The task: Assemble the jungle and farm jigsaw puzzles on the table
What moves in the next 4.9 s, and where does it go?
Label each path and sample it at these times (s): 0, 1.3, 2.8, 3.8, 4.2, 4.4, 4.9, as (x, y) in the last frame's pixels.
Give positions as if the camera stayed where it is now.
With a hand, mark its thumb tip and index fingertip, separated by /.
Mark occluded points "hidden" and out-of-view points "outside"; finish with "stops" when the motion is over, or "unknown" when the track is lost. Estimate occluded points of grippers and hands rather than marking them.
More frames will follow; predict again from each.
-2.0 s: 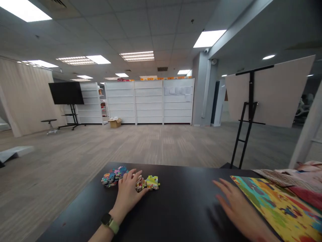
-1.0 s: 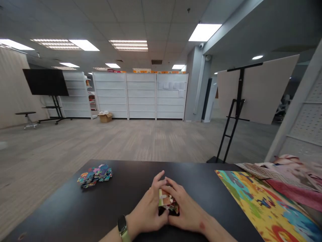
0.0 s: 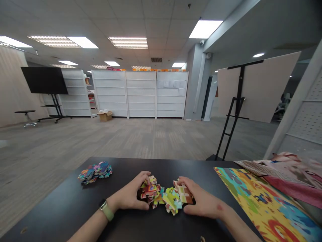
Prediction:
mint green puzzle piece: hidden hidden (186, 225) (200, 188) stops
left hand: (149, 210)/(150, 188) (163, 223)/(163, 179) (164, 232)/(167, 184) (159, 225)/(163, 182) (151, 216)/(157, 182) (157, 204)/(158, 177) (157, 211)/(161, 183)
right hand: (187, 212)/(177, 185) (168, 213)/(162, 188) (183, 217)/(172, 186) (170, 210)/(166, 181) (175, 201)/(171, 175) (170, 194)/(166, 176) (176, 191)/(173, 181)

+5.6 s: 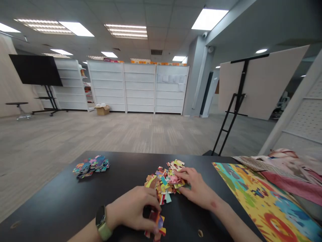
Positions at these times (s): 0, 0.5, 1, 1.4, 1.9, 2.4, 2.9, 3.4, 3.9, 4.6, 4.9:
red and purple puzzle piece with brown edge: (155, 225) (155, 226) (155, 226) (155, 226) (155, 226) (155, 216) (152, 214) (150, 221) (141, 236) (142, 238) (141, 241)
red and purple puzzle piece with white stripe: hidden hidden hidden hidden (170, 183) (169, 199) (169, 231) (161, 241) (162, 232) stops
left hand: (161, 232)/(161, 215) (150, 198)/(155, 184) (151, 195)/(158, 178) (146, 194)/(149, 176) (151, 203)/(156, 194) (158, 236)/(153, 218) (150, 223)/(152, 214) (146, 223)/(151, 211) (138, 240)/(145, 222) (136, 233)/(144, 220) (149, 227)/(152, 217)
right hand: (181, 188)/(174, 174) (189, 187)/(184, 177) (171, 180)/(165, 176) (160, 172)/(156, 165) (169, 177)/(171, 177) (174, 194)/(169, 190) (171, 225)/(164, 215) (169, 240)/(167, 234) (167, 229)/(168, 226) (176, 240)/(164, 231) (176, 241)/(164, 229)

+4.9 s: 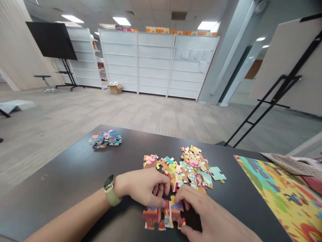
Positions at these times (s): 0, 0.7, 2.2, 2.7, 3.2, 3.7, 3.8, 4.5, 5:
red and purple puzzle piece with brown edge: (153, 218) (154, 215) (163, 215) (167, 203) (165, 203) (163, 204) (163, 203) (160, 206) (167, 208)
red and purple puzzle piece with white stripe: (174, 214) (149, 191) (146, 201) (146, 202) (147, 205) (145, 206) (145, 206) (144, 207) (148, 211)
left hand: (162, 208)/(165, 199) (146, 204)/(153, 184) (147, 197)/(150, 193) (148, 199)/(150, 194) (147, 201)/(150, 196) (144, 200)/(148, 197) (143, 199)/(148, 197) (152, 202)/(148, 195) (154, 206)/(155, 202)
right hand: (190, 227)/(179, 213) outside/(160, 214) (177, 225)/(164, 223) (180, 214)/(171, 214) (179, 215)/(168, 214) (175, 211)/(165, 211) (176, 211)/(166, 212) (172, 215)/(162, 215) (187, 194)/(172, 179)

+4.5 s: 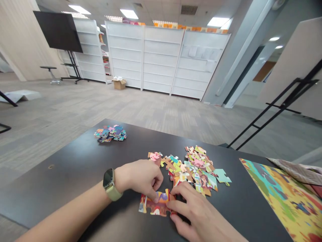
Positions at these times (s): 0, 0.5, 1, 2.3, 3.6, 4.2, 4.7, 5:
pile of yellow and pink farm puzzle pieces: (194, 170) (194, 170) (199, 164) (204, 165) stops
red and purple puzzle piece with brown edge: (164, 204) (171, 207) (170, 206) (170, 206) (170, 207) (161, 202) (158, 203) (157, 206)
red and purple puzzle piece with white stripe: (148, 204) (152, 208) (152, 204) (152, 204) (150, 206) (142, 199) (142, 200) (141, 203)
teal, green and brown puzzle piece: hidden hidden hidden hidden (188, 194) (183, 207) (179, 206) (179, 205)
pink pig puzzle piece: (155, 157) (155, 157) (156, 159) (139, 154) stops
left hand: (156, 199)/(152, 192) (158, 203)/(159, 200) (153, 172)/(159, 155) (169, 177)/(175, 171) (170, 211)/(181, 172) (160, 208)/(171, 174) (166, 206)/(174, 175) (172, 208)/(179, 179)
right hand: (176, 214)/(166, 214) (192, 194)/(178, 178) (197, 188)/(185, 173) (191, 182)/(179, 175) (199, 204)/(191, 188) (199, 221)/(192, 203) (193, 221)/(187, 202) (192, 226)/(183, 196)

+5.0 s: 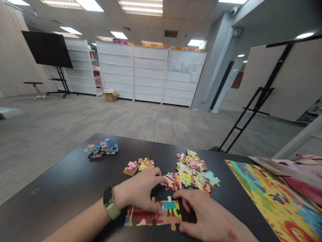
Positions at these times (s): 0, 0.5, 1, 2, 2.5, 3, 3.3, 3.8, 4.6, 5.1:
red and purple puzzle piece with brown edge: (150, 217) (152, 213) (145, 209) (147, 208) (157, 226) (157, 226) (157, 226) (157, 227) (160, 226) (152, 225)
red and purple puzzle piece with white stripe: (134, 216) (134, 213) (133, 210) (129, 208) (140, 222) (140, 222) (140, 222) (140, 224) (140, 224) (134, 226)
teal, green and brown puzzle piece: (171, 212) (170, 216) (182, 227) stops
red-striped blue and yellow puzzle piece: (171, 181) (171, 181) (170, 182) (172, 188) (152, 199) (148, 200) (148, 199) (158, 201) (160, 206) (150, 202)
pink pig puzzle piece: (131, 167) (131, 167) (131, 167) (131, 167) (131, 167) (131, 167) (131, 167) (131, 167) (131, 167) (136, 162)
left hand: (164, 217)/(170, 187) (154, 219)/(167, 180) (165, 195)/(172, 176) (132, 206)/(136, 186) (148, 185)/(152, 180) (142, 204)/(150, 188) (142, 204)/(149, 189) (144, 217)/(148, 187) (143, 215)/(147, 189) (137, 167)/(137, 167)
right hand: (185, 232)/(175, 204) (187, 229)/(183, 215) (185, 193)/(174, 184) (182, 196)/(178, 188) (157, 211)/(154, 201) (158, 210)/(150, 207) (158, 208)/(151, 206) (168, 206)/(162, 206) (175, 212)/(165, 215) (160, 208)/(152, 210)

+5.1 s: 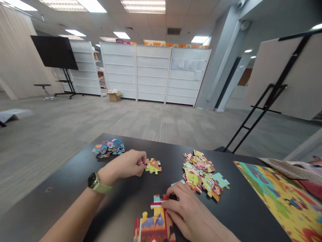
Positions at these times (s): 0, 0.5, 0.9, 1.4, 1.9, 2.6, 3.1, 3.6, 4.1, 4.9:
red and purple puzzle piece with brown edge: (162, 228) (161, 225) (161, 217) (161, 211) (161, 209) (163, 210) (164, 207) (164, 207) (170, 207) (170, 207)
red and purple puzzle piece with white stripe: (143, 229) (143, 226) (144, 217) (145, 210) (147, 208) (148, 208) (150, 208) (149, 207) (155, 210) (155, 210)
red-striped blue and yellow puzzle piece: (158, 204) (159, 201) (159, 195) (159, 191) (159, 189) (159, 190) (162, 190) (161, 190) (168, 188) (168, 188)
pink pig puzzle piece: (142, 163) (139, 168) (138, 174) (133, 172) (129, 170) stops
lime green and brown puzzle piece: (153, 166) (153, 166) (153, 166) (154, 168) (141, 241) (147, 237) (167, 235) (165, 234) (168, 238) hidden
left hand: (143, 168)/(144, 168) (135, 179)/(141, 164) (138, 173)/(142, 171) (154, 174)/(157, 165) (132, 239)/(147, 230) outside/(149, 227) outside/(163, 229) outside/(160, 228) (143, 216)/(149, 203) (168, 193)/(173, 199)
right hand: (169, 211)/(161, 212) (167, 228)/(162, 210) (165, 215)/(159, 200) (164, 209)/(158, 195) (165, 204)/(160, 192) (168, 200)/(161, 192) (172, 192)/(165, 188) (172, 193)/(163, 191) (180, 184)/(171, 180) (207, 180)/(202, 174)

